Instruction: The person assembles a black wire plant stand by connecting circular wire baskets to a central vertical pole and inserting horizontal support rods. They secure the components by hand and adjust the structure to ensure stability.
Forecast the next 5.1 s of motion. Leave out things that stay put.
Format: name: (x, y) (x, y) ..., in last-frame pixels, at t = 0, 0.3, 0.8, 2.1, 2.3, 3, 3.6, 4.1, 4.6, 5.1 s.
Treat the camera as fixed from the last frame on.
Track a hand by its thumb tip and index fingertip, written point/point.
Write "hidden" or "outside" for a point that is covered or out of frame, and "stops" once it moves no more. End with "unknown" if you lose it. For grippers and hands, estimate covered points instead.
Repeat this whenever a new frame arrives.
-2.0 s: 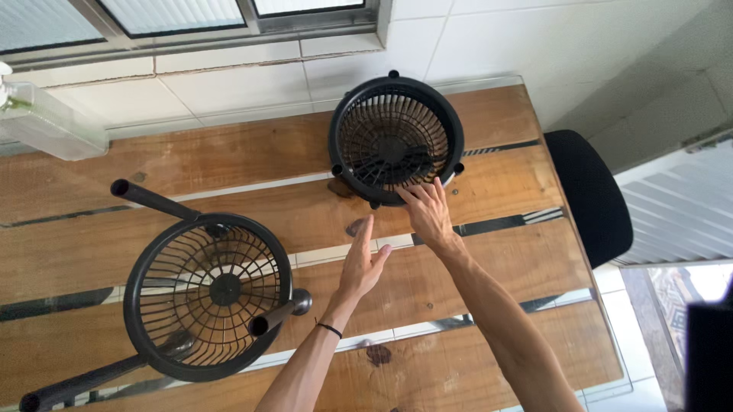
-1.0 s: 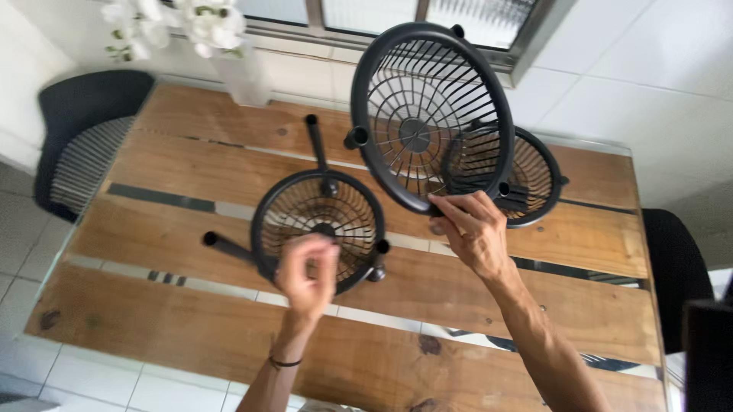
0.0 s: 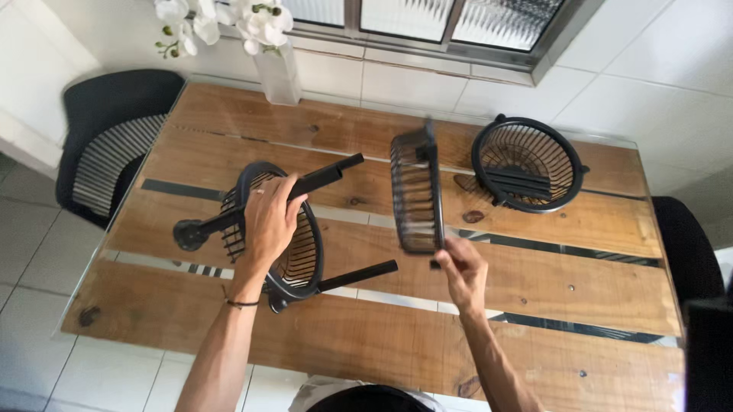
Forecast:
black round basket with three legs: (275, 231) (282, 222) (295, 222) (297, 230) (294, 231) stops
black round slotted basket: (417, 190) (413, 215) (458, 228) (415, 229) (415, 232) (414, 233) (419, 225) (397, 219) (398, 214) (394, 198)
left hand: (304, 197)/(297, 176) (318, 194)/(321, 170) (355, 207)/(366, 181) (402, 230)/(408, 207) (398, 225)/(402, 202) (393, 221)/(397, 196) (392, 220)/(395, 195) (394, 219)/(396, 195) (398, 216)/(400, 188) (394, 189)/(400, 165)
right hand: (439, 255)/(440, 240) (461, 267)/(449, 257) (496, 283)/(487, 269) (421, 243)/(440, 210) (431, 244)/(429, 207) (432, 247)/(414, 216) (439, 226)/(446, 205) (422, 229)/(428, 207) (416, 230)/(424, 207) (414, 258)/(432, 209)

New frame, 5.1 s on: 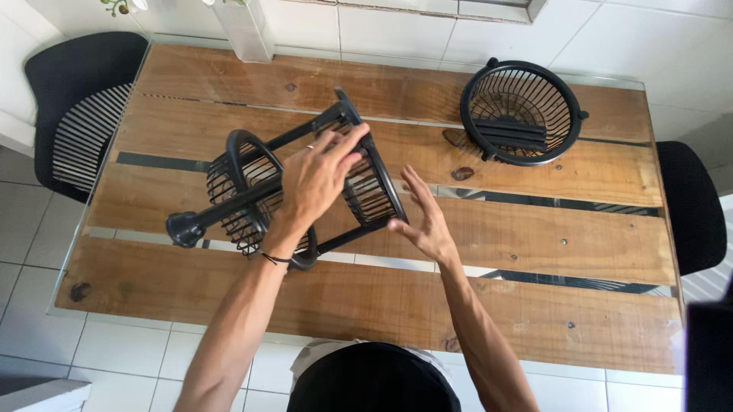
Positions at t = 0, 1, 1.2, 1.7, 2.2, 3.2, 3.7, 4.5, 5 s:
black round basket with three legs: (258, 201) (273, 210) (276, 214) (275, 218) (276, 215) (278, 174) (283, 156) (331, 205) (339, 193)
black round slotted basket: (360, 164) (365, 158) (366, 153) (360, 154) (356, 152) (368, 113) (371, 94) (372, 121) (347, 99)
left hand: (360, 154)/(364, 125) (342, 145)/(340, 111) (340, 144)/(337, 110) (333, 141)/(329, 107) (325, 132)/(320, 99) (390, 212)/(383, 192) (394, 184)/(379, 137) (317, 134)/(301, 97) (252, 116)/(239, 78)
right hand: (388, 227)/(407, 174) (416, 212)/(420, 198) (417, 211)/(422, 197) (411, 211)/(418, 196) (408, 213)/(415, 192) (407, 197)/(430, 173) (392, 181)/(417, 150) (465, 150)/(465, 132) (445, 142)/(460, 115)

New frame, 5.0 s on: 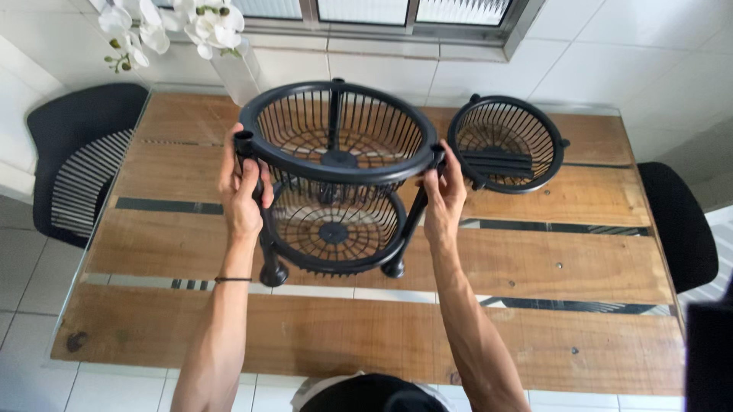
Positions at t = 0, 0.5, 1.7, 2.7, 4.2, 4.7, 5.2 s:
black round basket with three legs: (334, 223) (335, 222) (346, 224) (324, 223) (361, 344) (353, 344) (354, 333)
black round slotted basket: (338, 137) (330, 135) (328, 158) (368, 154) (359, 208) (349, 219) (345, 214)
left hand: (251, 157)/(239, 124) (238, 171)/(227, 136) (222, 186)/(235, 159) (306, 169)/(315, 182) (379, 229)/(367, 185) (373, 240)/(352, 192) (383, 240)/(363, 190)
right hand: (431, 171)/(442, 146) (407, 172)/(435, 141) (375, 211)/(397, 189) (466, 190)/(463, 176) (390, 189)/(383, 176) (381, 208)/(370, 183) (384, 214)/(375, 193)

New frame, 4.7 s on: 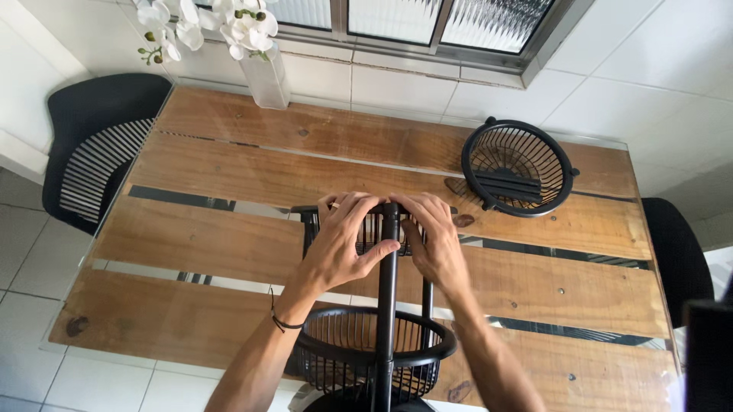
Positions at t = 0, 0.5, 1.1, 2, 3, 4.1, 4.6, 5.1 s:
black round basket with three legs: (372, 349) (375, 339) (380, 338) (377, 309) (366, 295) (371, 320) (364, 323) (368, 327)
black round slotted basket: (376, 229) (374, 224) (372, 228) (375, 197) (376, 194) (376, 216) (364, 225) (362, 228)
left hand: (399, 251)/(381, 203) (411, 252)/(394, 203) (403, 253)/(386, 202) (311, 178)/(307, 173) (351, 203)/(355, 182) (380, 215)/(384, 204) (392, 266)/(371, 208) (389, 263)/(372, 228)
right hand: (406, 221)/(398, 196) (409, 227)/(403, 206) (401, 222)/(395, 201) (470, 204)/(453, 185) (382, 253)/(406, 207) (374, 246)/(388, 222) (399, 227)/(383, 205) (392, 242)/(376, 220)

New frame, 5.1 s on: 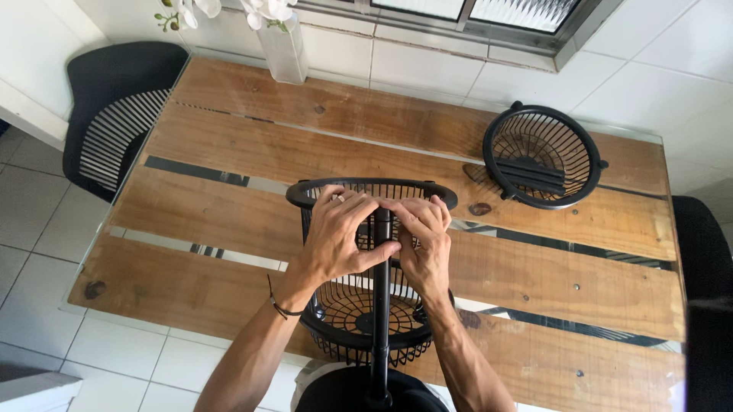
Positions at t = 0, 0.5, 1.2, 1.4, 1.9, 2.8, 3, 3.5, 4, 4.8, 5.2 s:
black round basket with three legs: (372, 311) (366, 302) (347, 281) (344, 272) (342, 271) (368, 292) (367, 290) (369, 300) (372, 307) (372, 253) (375, 220)
black round slotted basket: (371, 208) (364, 200) (364, 178) (358, 166) (358, 170) (373, 190) (374, 190) (375, 201) (376, 210) (378, 167) (385, 159)
left hand: (398, 247)/(382, 209) (383, 233)/(374, 193) (300, 183)/(305, 153) (279, 158)/(281, 136) (326, 182)/(334, 159) (392, 226)/(400, 172) (389, 222)/(400, 173) (394, 236)/(394, 187) (398, 248)/(380, 212) (393, 218)/(382, 185) (369, 237)/(368, 208)
right hand: (402, 225)/(386, 201) (431, 209)/(438, 177) (469, 177)/(441, 182) (469, 183)/(454, 160) (424, 209)/(436, 168) (370, 232)/(391, 191) (372, 226)/(392, 190) (420, 202)/(402, 179) (407, 220)/(387, 202) (430, 189)/(421, 171) (419, 227)/(404, 209)

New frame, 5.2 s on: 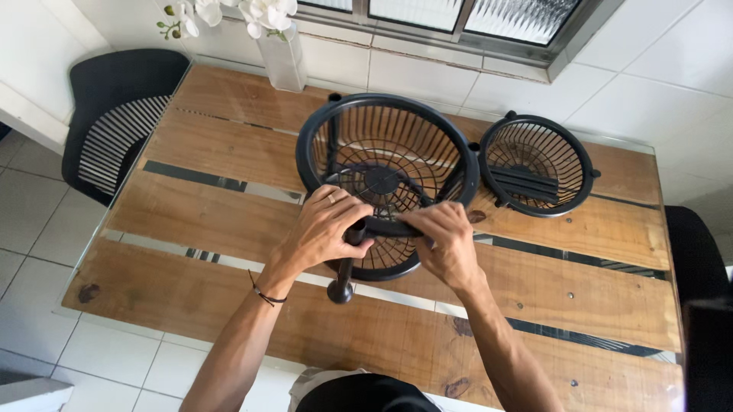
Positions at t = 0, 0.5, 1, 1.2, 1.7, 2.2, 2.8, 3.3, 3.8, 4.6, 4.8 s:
black round basket with three legs: (376, 227) (381, 204) (382, 214) stops
black round slotted basket: (386, 166) (384, 167) (393, 182) (394, 186) (394, 182) (398, 182) (397, 181) (396, 190) (383, 200) (387, 194) (387, 194)
left hand: (369, 242)/(368, 213) (346, 243)/(346, 213) (342, 244)/(306, 161) (353, 172)/(297, 142) (335, 186)/(304, 155) (339, 186)/(293, 145) (331, 187)/(304, 137) (341, 172)/(311, 123) (361, 144)/(363, 98) (350, 147)/(328, 93) (339, 178)/(293, 145)
right hand: (418, 232)/(404, 215) (380, 249)/(372, 222) (444, 194)/(446, 176) (440, 196)/(487, 152) (463, 189)/(479, 151) (474, 191)/(487, 149) (391, 127)/(378, 94) (378, 141)/(381, 124) (373, 142)/(380, 122) (420, 169)/(439, 115) (425, 191)/(457, 139)

